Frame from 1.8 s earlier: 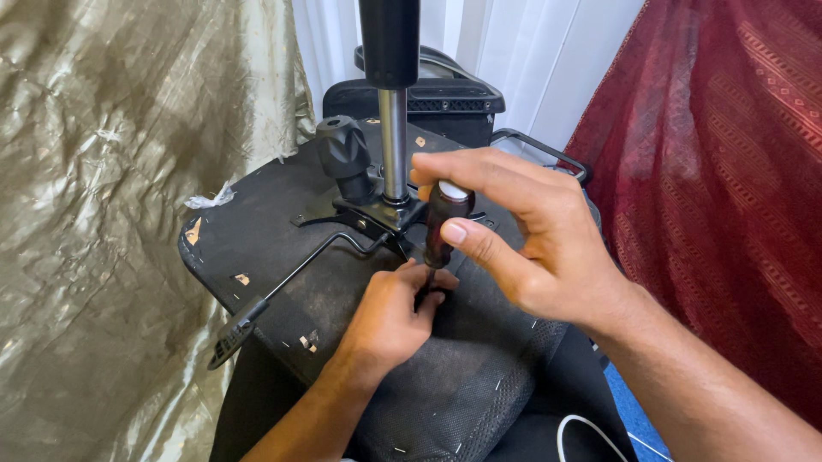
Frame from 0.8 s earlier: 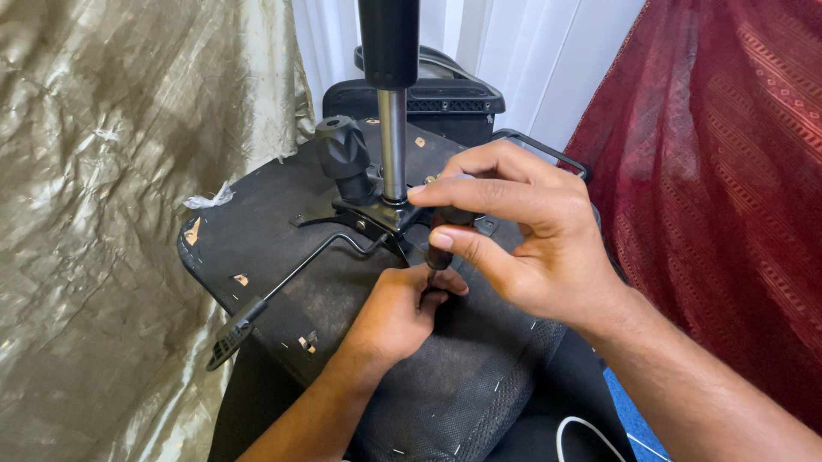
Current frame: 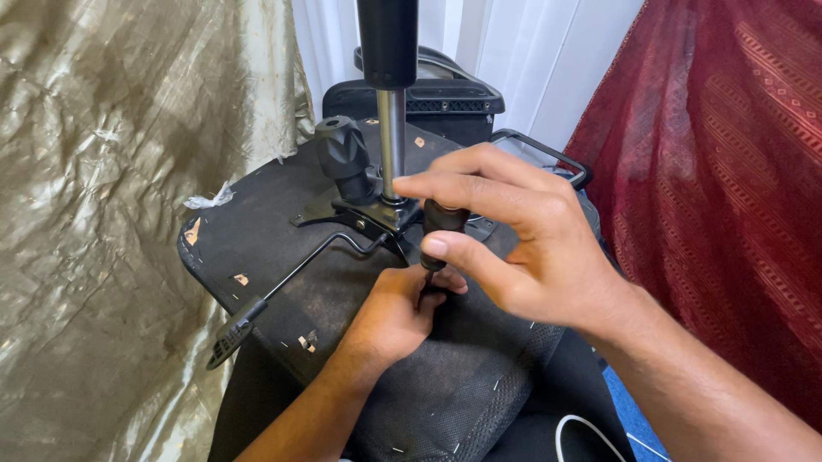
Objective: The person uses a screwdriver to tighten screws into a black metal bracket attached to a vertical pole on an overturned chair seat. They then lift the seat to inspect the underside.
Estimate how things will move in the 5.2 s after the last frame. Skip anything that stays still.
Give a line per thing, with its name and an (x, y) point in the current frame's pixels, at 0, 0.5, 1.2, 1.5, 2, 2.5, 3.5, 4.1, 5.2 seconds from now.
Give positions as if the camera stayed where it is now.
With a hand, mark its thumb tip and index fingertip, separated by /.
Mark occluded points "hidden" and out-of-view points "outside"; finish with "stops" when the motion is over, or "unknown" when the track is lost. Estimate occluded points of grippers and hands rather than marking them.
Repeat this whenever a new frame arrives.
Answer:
right hand: (434, 242)/(406, 187) (419, 251)/(412, 192) (416, 260)/(397, 208) (430, 264)/(387, 213) (432, 240)/(397, 185) (417, 246)/(394, 196) (408, 270)/(399, 226) (415, 263)/(397, 212) (432, 258)/(393, 209)

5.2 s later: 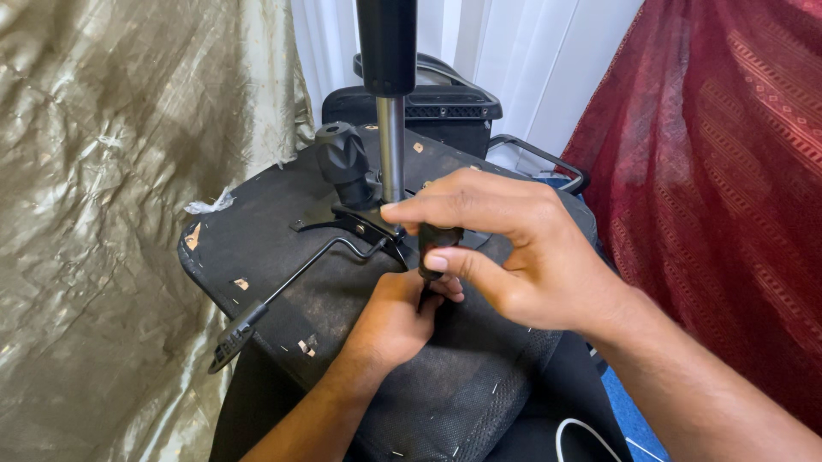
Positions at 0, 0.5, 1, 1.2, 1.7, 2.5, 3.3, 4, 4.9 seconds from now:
right hand: (432, 260)/(394, 212) (434, 258)/(394, 202) (425, 250)/(401, 199) (429, 260)/(396, 204) (433, 261)/(403, 208) (432, 258)/(397, 214) (408, 268)/(408, 202) (416, 254)/(418, 201) (439, 247)/(415, 191)

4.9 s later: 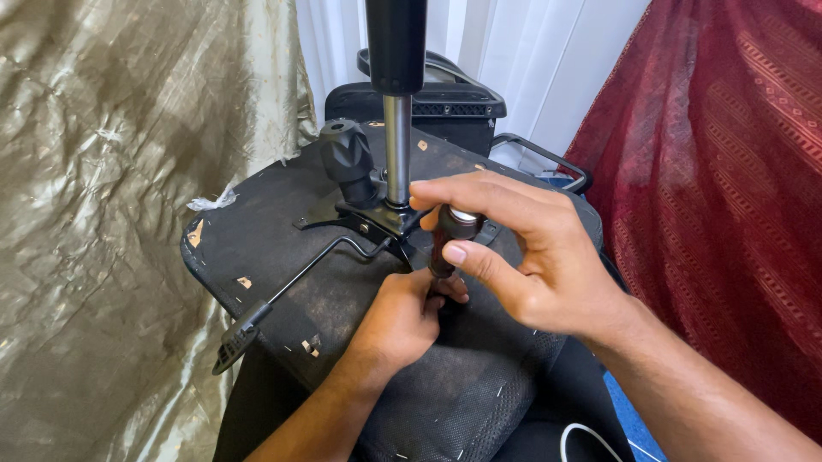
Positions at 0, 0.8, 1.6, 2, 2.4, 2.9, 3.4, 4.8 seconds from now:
right hand: (447, 249)/(424, 192) (438, 248)/(426, 195) (422, 247)/(436, 200) (450, 243)/(428, 176) (440, 238)/(441, 186) (440, 234)/(446, 192) (454, 227)/(438, 164) (434, 243)/(439, 178)

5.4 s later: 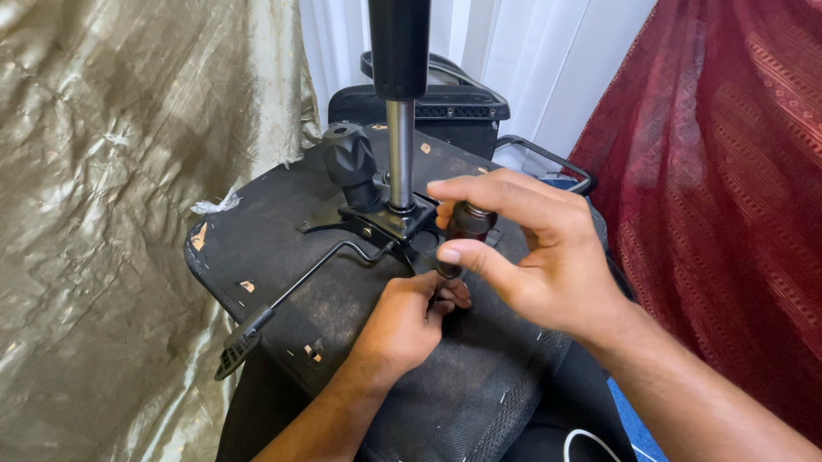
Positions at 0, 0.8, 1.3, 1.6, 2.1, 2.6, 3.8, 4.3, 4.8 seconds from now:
right hand: (446, 248)/(437, 188) (433, 244)/(434, 189) (458, 228)/(439, 165) (443, 229)/(443, 175) (448, 235)/(436, 184) (456, 236)/(432, 178) (453, 239)/(428, 160) (452, 228)/(430, 162) (444, 240)/(445, 184)

